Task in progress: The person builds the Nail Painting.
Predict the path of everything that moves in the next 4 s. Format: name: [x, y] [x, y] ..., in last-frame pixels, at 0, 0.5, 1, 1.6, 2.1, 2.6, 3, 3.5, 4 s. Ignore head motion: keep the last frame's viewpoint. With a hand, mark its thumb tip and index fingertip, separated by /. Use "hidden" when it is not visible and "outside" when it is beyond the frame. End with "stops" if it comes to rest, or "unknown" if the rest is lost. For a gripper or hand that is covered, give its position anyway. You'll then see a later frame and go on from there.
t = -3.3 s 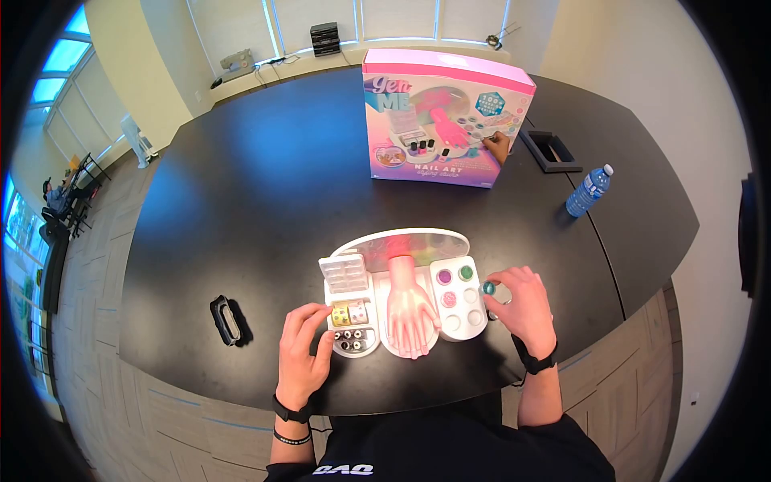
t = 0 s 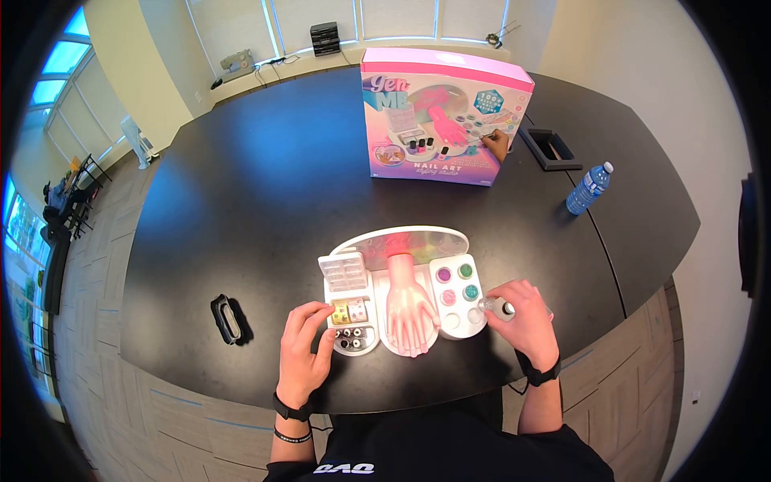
clear pot of silver gems: [485, 304] [454, 319] stops
small white pot: [508, 308] [508, 308] [508, 308] [511, 307] [513, 305] [511, 303] [494, 304] [477, 313] [476, 315]
right hand: [488, 310]/[491, 295] [459, 325]/[460, 310] [456, 327]/[456, 312] [480, 320]/[480, 302] [512, 315]/[516, 297] [510, 309]/[515, 297] [493, 312]/[498, 297] [476, 320]/[481, 306] [475, 323]/[480, 307]

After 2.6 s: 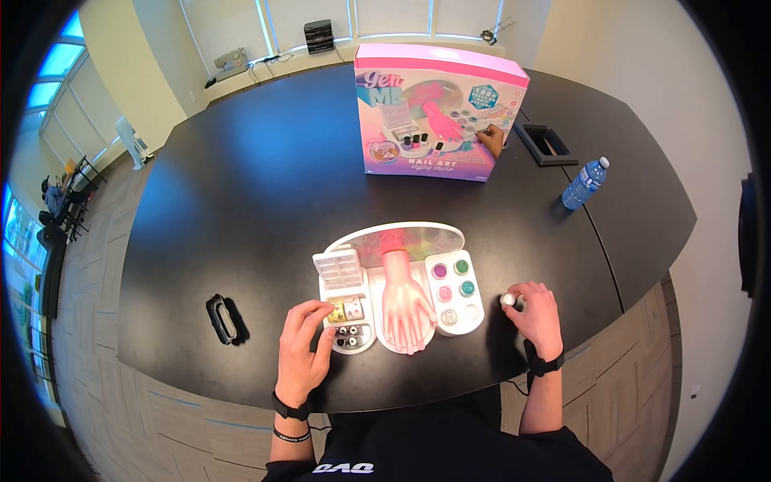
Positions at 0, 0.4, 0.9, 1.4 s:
small white pot: [508, 299] [491, 300] [474, 310] [473, 311]
right hand: [507, 305]/[512, 292] [490, 307]/[494, 292] [473, 316]/[478, 302] [472, 319]/[477, 303]

